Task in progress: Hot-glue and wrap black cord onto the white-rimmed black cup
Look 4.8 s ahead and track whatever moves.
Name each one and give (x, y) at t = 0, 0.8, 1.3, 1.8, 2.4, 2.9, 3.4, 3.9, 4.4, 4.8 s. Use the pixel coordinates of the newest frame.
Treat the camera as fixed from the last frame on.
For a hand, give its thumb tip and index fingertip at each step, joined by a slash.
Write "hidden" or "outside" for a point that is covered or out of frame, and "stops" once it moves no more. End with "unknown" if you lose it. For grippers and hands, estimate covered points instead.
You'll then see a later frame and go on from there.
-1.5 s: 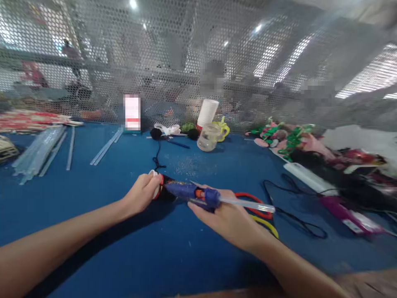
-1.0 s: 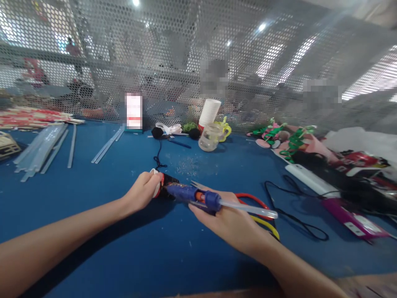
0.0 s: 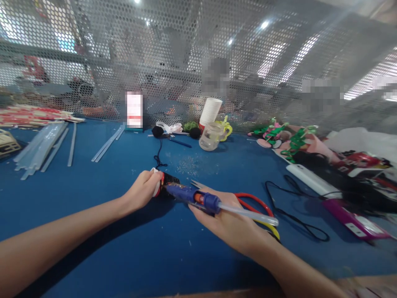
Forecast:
blue hot glue gun: (195, 197) (195, 199) (198, 195) (199, 192) (200, 186) (203, 187) (201, 191) (196, 197) (199, 195) (202, 186)
left hand: (163, 172)/(159, 187) (163, 172)/(157, 188) (163, 175)/(158, 190) (163, 175)/(155, 193) (164, 179)/(155, 196) (165, 180)/(156, 197) (164, 176)/(156, 193) (163, 174)/(157, 191) (163, 175)/(156, 191) (165, 180)/(155, 197)
right hand: (193, 202)/(194, 208) (194, 203)/(195, 210) (195, 201)/(195, 207) (198, 198)/(198, 204) (197, 196)/(201, 205) (198, 195)/(200, 203) (199, 200)/(202, 207) (195, 204)/(195, 208) (198, 202)/(200, 210) (198, 194)/(200, 202)

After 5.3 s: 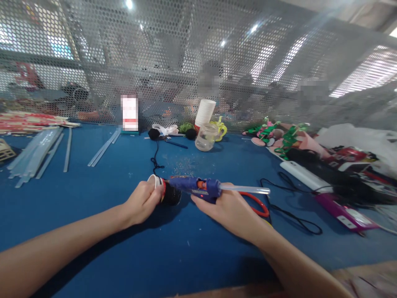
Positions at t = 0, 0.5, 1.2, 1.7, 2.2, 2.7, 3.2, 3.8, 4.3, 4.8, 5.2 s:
white-rimmed black cup: (166, 191) (164, 186) (165, 188) (169, 197) (176, 208) (173, 208) (180, 216) (180, 218) (177, 218) (174, 210) (174, 200)
blue hot glue gun: (197, 185) (191, 201) (206, 157) (197, 163) (205, 163) stops
black cord: (154, 160) (154, 160) (154, 160) (154, 160) (159, 164) (185, 156) (175, 161) (165, 165) (161, 165) (159, 163) (157, 163)
left hand: (162, 185)/(155, 202) (160, 178)/(154, 194) (159, 179)/(151, 197) (166, 199)/(158, 214) (172, 217)/(164, 229) (169, 185)/(162, 203) (174, 201)/(156, 220) (170, 210)/(154, 231) (167, 218)/(155, 236) (166, 214)/(158, 228) (168, 204)/(168, 214)
right hand: (197, 196)/(195, 200) (194, 206)/(195, 212) (203, 165)/(206, 170) (195, 163)/(197, 171) (165, 178)/(166, 183) (195, 151)/(193, 159) (182, 159)/(184, 167) (169, 175)/(173, 182) (162, 184)/(168, 191) (162, 186)/(167, 193) (168, 179)/(168, 187)

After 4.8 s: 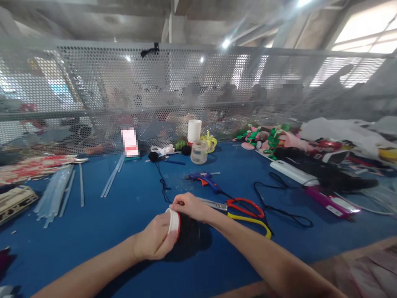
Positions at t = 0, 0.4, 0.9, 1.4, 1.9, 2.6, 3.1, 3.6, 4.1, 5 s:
white-rimmed black cup: (182, 227) (181, 217) (174, 208) (175, 207) (174, 202) (177, 207) (175, 205) (174, 203) (173, 201) (168, 198)
blue hot glue gun: (202, 178) (202, 178) (202, 178) (202, 175) (205, 168) (202, 168) (202, 168) (202, 168) (205, 170) (189, 191)
left hand: (176, 231)/(172, 244) (177, 222)/(178, 231) (175, 208)/(167, 223) (177, 199)/(175, 213) (173, 201)/(173, 209) (179, 215)/(164, 222) (174, 198)/(170, 210) (170, 195)/(167, 209) (171, 192)/(167, 206) (164, 186)/(162, 198)
right hand: (170, 206)/(175, 212) (174, 198)/(175, 206) (180, 214)/(174, 204) (202, 180)/(206, 177) (211, 173)/(214, 172) (174, 190)/(166, 196) (179, 217)/(168, 191) (186, 189)/(182, 178) (210, 178)/(211, 174) (190, 200)/(192, 202)

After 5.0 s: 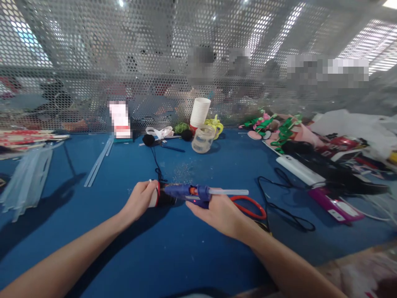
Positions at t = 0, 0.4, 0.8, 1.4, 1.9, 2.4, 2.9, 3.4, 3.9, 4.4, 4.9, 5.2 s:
blue hot glue gun: (189, 192) (186, 198) (184, 203) (183, 205) (186, 199) (189, 198) (190, 198) (190, 195) (192, 194) (192, 192) (191, 197) (189, 201)
left hand: (158, 180)/(155, 194) (157, 180)/(156, 193) (157, 180)/(154, 193) (157, 180)/(154, 194) (159, 181)/(155, 196) (160, 184)/(154, 199) (159, 185)/(153, 202) (159, 186)/(154, 203) (160, 189)/(155, 205) (160, 190)/(156, 206) (160, 187)/(155, 203) (159, 184)/(154, 200)
right hand: (189, 201)/(191, 202) (189, 205)/(191, 210) (190, 208)/(187, 209) (191, 210)/(188, 212) (191, 205)/(190, 208) (193, 204)/(195, 210) (194, 205)/(196, 209) (194, 201)/(197, 207) (195, 200)/(197, 207) (194, 199)/(197, 205) (195, 203)/(196, 207) (195, 206)/(195, 212)

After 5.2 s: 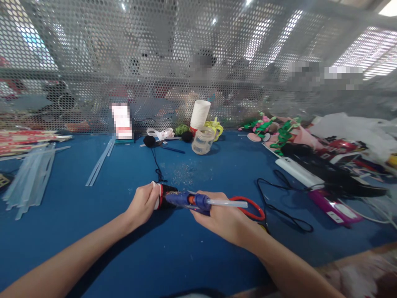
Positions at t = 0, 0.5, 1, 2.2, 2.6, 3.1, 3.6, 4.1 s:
white-rimmed black cup: (164, 195) (164, 194) (163, 194) (172, 205) (172, 206) (170, 208) (175, 212) (176, 215)
blue hot glue gun: (189, 200) (186, 205) (192, 196) (212, 170) stops
black cord: (158, 171) (158, 171) (158, 171) (156, 172) (162, 168) (169, 163) (166, 167) (161, 171)
left hand: (159, 184)/(154, 200) (159, 182)/(154, 197) (158, 182)/(152, 197) (170, 213)/(168, 219) (166, 194)/(161, 210) (166, 189)/(160, 206) (167, 195)/(160, 214) (165, 201)/(157, 220)
right hand: (195, 206)/(195, 211) (194, 210)/(188, 212) (195, 205)/(194, 205) (161, 182)/(166, 197) (170, 173)/(172, 178) (179, 163)/(181, 169) (173, 169)/(176, 174) (168, 178)/(172, 184)

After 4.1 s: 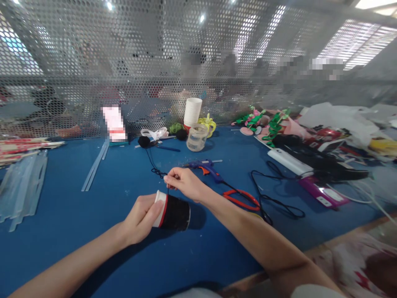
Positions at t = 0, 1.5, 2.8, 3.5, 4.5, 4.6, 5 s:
white-rimmed black cup: (173, 213) (160, 199) (153, 178) (151, 173) (153, 177) stops
red and yellow handled scissors: (237, 199) (237, 199) (216, 201) (194, 177) (192, 186) stops
black cord: (157, 171) (147, 153) stops
left hand: (162, 200)/(155, 220) (153, 180)/(152, 192) (156, 178)/(159, 179) (155, 177)/(153, 174) (159, 187)/(154, 178) (158, 183)/(155, 177) (152, 175)/(159, 182)
right hand: (164, 178)/(169, 183) (167, 210)/(164, 201) (220, 211)/(211, 189) (185, 203)/(188, 172) (185, 197)/(189, 186) (185, 197)/(189, 187) (184, 196)/(190, 190)

